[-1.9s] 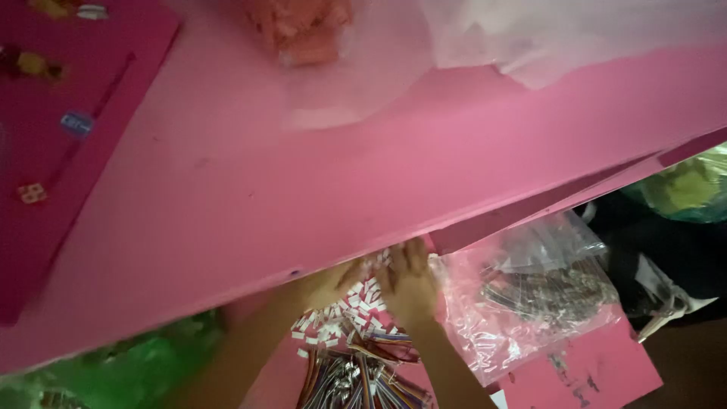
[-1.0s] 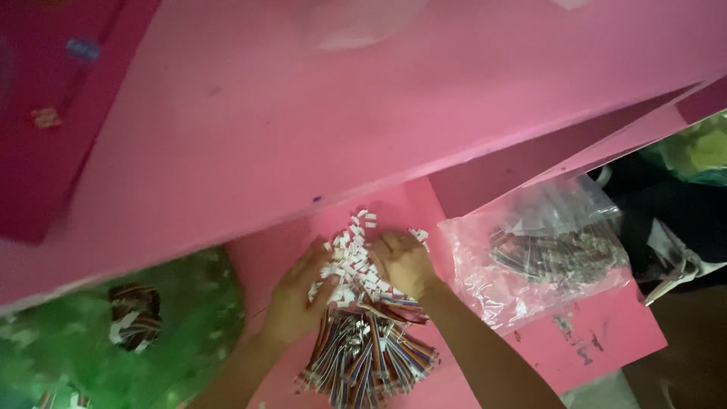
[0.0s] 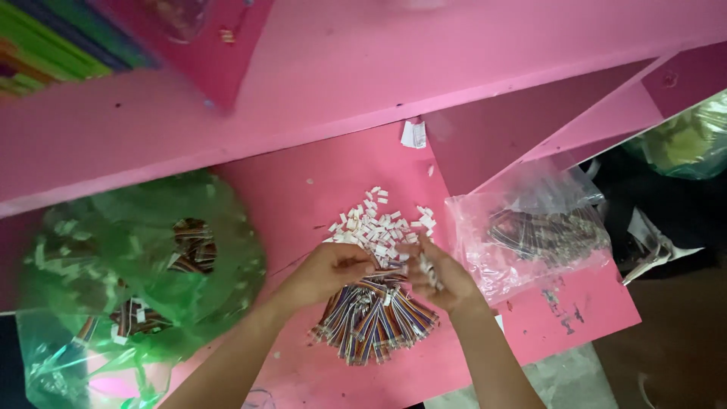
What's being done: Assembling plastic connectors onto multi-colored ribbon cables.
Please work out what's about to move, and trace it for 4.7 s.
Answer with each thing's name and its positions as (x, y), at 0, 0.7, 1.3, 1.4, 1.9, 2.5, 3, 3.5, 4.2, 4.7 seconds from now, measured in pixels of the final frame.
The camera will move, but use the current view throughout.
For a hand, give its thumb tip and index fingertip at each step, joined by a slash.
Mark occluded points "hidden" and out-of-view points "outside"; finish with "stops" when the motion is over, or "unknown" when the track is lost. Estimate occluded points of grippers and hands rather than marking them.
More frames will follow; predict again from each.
handful of white plastic connectors: (429, 270) (406, 331) (418, 364) (418, 367) (412, 353) (411, 360) (420, 351) (423, 355) (420, 356) (407, 335)
multi-colored ribbon cable: (361, 261) (370, 287) (361, 382) (360, 388) (374, 354) (354, 334) (353, 335) (344, 340) (360, 335) (357, 326)
white plastic connector: hidden hidden (384, 336) (385, 335) (388, 328) (375, 318) (379, 324) (380, 332) (376, 333) (372, 323)
left hand: (370, 268)/(373, 270) (377, 311)/(387, 304) (383, 351)/(395, 357) (386, 361)/(398, 367) (376, 339)/(389, 344) (365, 331)/(376, 336) (367, 335)/(375, 338) (367, 341)/(365, 350) (366, 344)/(369, 345) (360, 333)/(357, 344)
right hand: (424, 233)/(399, 251) (378, 326)/(376, 329) (400, 327)/(381, 331) (390, 333)/(377, 338) (403, 325)/(390, 318) (388, 328)/(376, 318) (394, 323)/(383, 316) (395, 328)/(385, 322) (389, 332)/(383, 326) (377, 330)/(375, 323)

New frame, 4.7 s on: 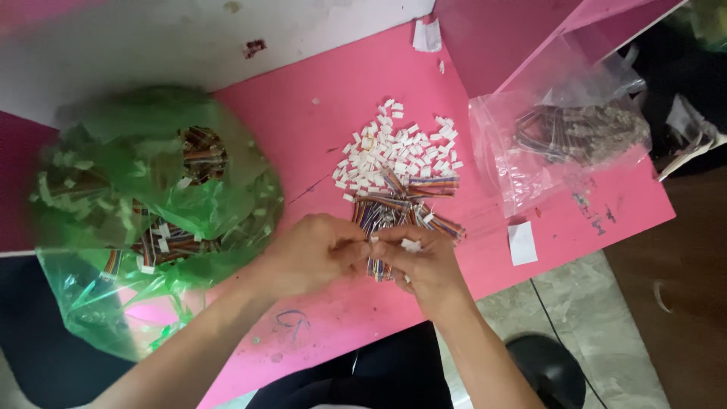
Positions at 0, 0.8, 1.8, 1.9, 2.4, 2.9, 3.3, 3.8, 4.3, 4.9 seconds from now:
handful of white plastic connectors: (410, 250) (400, 254) (400, 271) (404, 275) (405, 279) (405, 267) (397, 262) (386, 269) (441, 263) (430, 263)
multi-colored ribbon cable: (358, 243) (349, 244) (331, 246) (341, 242) (354, 241) (344, 242) (342, 251) (333, 263) (281, 274) (281, 274)
white plastic connector: (374, 240) (367, 244) (364, 246) (369, 243) (371, 240) (370, 245) (364, 250) (351, 261) (318, 274) (318, 274)
left hand: (361, 249)/(358, 260) (353, 252)/(350, 258) (350, 249)/(345, 252) (354, 255)/(354, 242) (352, 259)/(354, 252) (348, 252)/(347, 231) (348, 262)/(347, 258) (343, 269)/(333, 269) (359, 199)/(363, 192) (354, 215)/(370, 196)
right hand: (379, 246)/(377, 240) (369, 251)/(367, 244) (372, 251)/(367, 246) (379, 245)/(374, 240) (378, 243)/(373, 240) (376, 249)/(373, 242) (368, 255)/(366, 250) (361, 266)/(359, 262) (436, 220)/(421, 230) (407, 232)/(403, 235)

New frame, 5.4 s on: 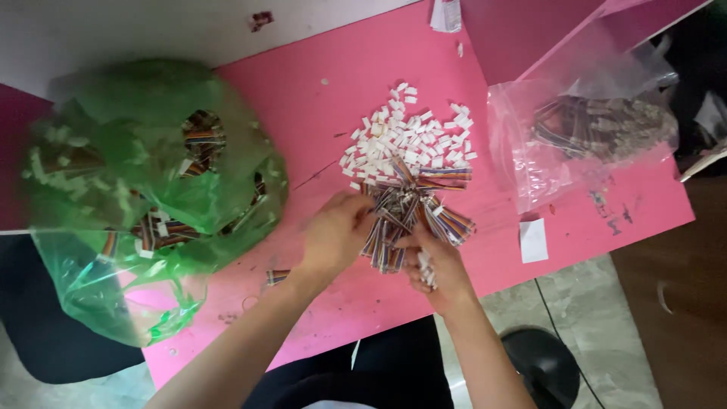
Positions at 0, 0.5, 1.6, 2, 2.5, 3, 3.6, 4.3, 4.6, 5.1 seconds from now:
handful of white plastic connectors: (426, 269) (409, 281) (430, 282) (424, 283) (425, 280) (421, 287) (423, 291) (434, 291) stops
multi-colored ribbon cable: (386, 219) (410, 226) (380, 279) (367, 292) (376, 272) (379, 267) (373, 266) (340, 277) stops
left hand: (374, 215)/(371, 206) (383, 232)/(385, 227) (397, 265)/(403, 276) (393, 264)/(402, 276) (384, 264)/(396, 268) (386, 270)/(398, 277) (383, 265)/(395, 271) (374, 269)/(375, 281) (373, 271)/(371, 282) (373, 264)/(374, 276)
right hand: (421, 229)/(404, 247) (401, 238)/(395, 258) (411, 245)/(397, 246) (400, 241)/(386, 244) (410, 249)/(386, 241) (405, 246)/(393, 255) (400, 252)/(388, 251) (408, 265)/(395, 253) stops

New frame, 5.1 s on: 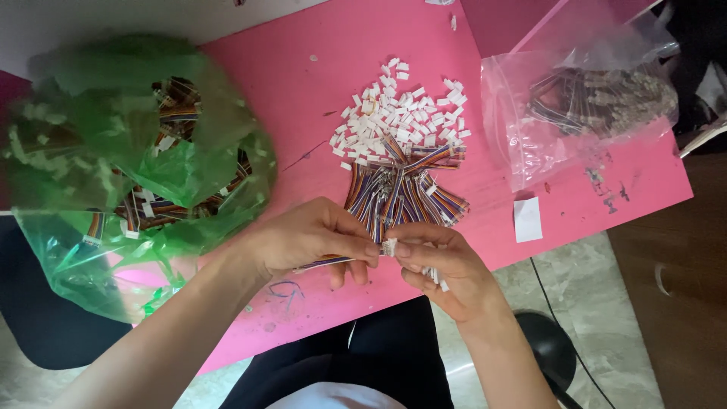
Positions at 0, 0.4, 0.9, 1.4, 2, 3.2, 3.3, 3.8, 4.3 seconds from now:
handful of white plastic connectors: (435, 276) (435, 274) (417, 251) (414, 250) (434, 255) (375, 266) (380, 268) (419, 268) (425, 262)
multi-colored ribbon cable: (335, 260) (370, 245) (366, 241) (363, 239) hidden hidden hidden (276, 238) (276, 238)
multi-colored ribbon cable: hidden hidden hidden hidden hidden (353, 213) (363, 212) (358, 270) (367, 249)
left hand: (372, 250)/(374, 262) (374, 253)/(368, 257) (366, 246)/(364, 258) (357, 253)/(363, 252) (339, 221)/(328, 212) (343, 224)/(345, 228) (348, 226)/(352, 211) (383, 244)/(391, 257) (375, 243)/(388, 250)
right hand: (406, 249)/(394, 235) (398, 248)/(391, 240) (382, 252)/(382, 240) (385, 248)/(382, 238) (422, 221)/(409, 222) (358, 235)/(353, 240) (362, 239)/(355, 239) (397, 226)/(380, 227) (408, 230)/(381, 216)

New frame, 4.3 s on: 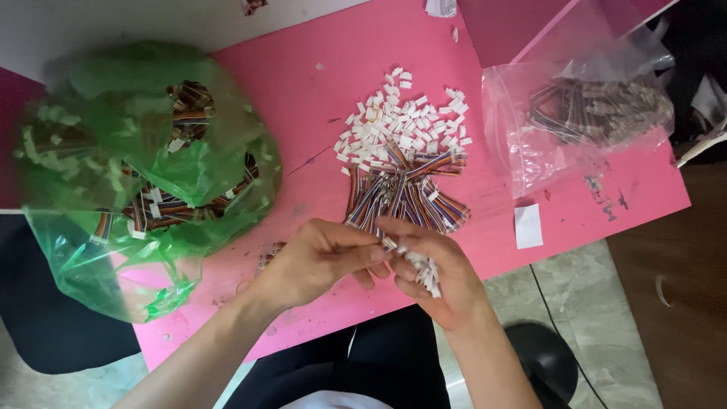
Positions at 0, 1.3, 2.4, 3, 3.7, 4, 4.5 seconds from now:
handful of white plastic connectors: (426, 273) (435, 291) (410, 261) (400, 263) (395, 285) (379, 285) (416, 279)
multi-colored ribbon cable: (369, 259) (346, 273) (356, 250) (350, 252) (270, 239) stops
multi-colored ribbon cable: hidden hidden hidden hidden (348, 199) (350, 216) (349, 274)
white plastic connector: (389, 244) (385, 267) (375, 253) (368, 254) (323, 241) stops
left hand: (377, 254)/(390, 260) (372, 275)/(372, 286) (353, 261)/(356, 268) (353, 265)/(351, 269) (337, 234)/(331, 234) (353, 246)/(359, 239) (365, 246)/(379, 253)
right hand: (409, 241)/(382, 227) (400, 270)/(390, 258) (377, 262)/(374, 252) (374, 260)/(370, 253) (379, 252)/(378, 263) (360, 255)/(361, 265) (396, 240)/(381, 245)

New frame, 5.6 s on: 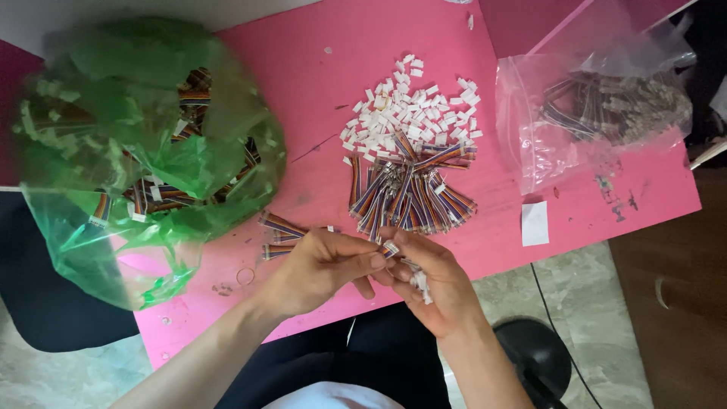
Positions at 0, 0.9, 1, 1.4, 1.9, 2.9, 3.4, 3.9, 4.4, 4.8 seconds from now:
handful of white plastic connectors: (420, 284) (429, 281) (428, 282) (437, 292) (439, 293) (428, 262) (422, 264) (423, 262) (424, 261) (417, 264)
multi-colored ribbon cable: (376, 259) (378, 272) (376, 276) (351, 279) (367, 270) (366, 268) (367, 265) (356, 264) (363, 261) (362, 261)
white plastic connector: (391, 248) (395, 264) (394, 270) (390, 263) (389, 264) (384, 264) (384, 260) (385, 256) (389, 257) (380, 260)
left hand: (378, 258)/(394, 264) (381, 275)/(391, 286) (376, 280)/(382, 289) (374, 278)/(375, 293) (373, 274)/(371, 289) (368, 272)/(361, 284) (363, 264)/(362, 275) (362, 253)/(365, 271) (364, 270)/(367, 265) (347, 268)/(358, 271)
right hand: (407, 240)/(389, 235) (400, 268)/(386, 241) (403, 274)/(390, 256) (407, 263)/(392, 254) (404, 266)/(394, 256) (394, 270)/(388, 257) (389, 270)/(386, 258) (390, 266)/(387, 250) (394, 265)/(389, 249) (386, 268)/(382, 255)

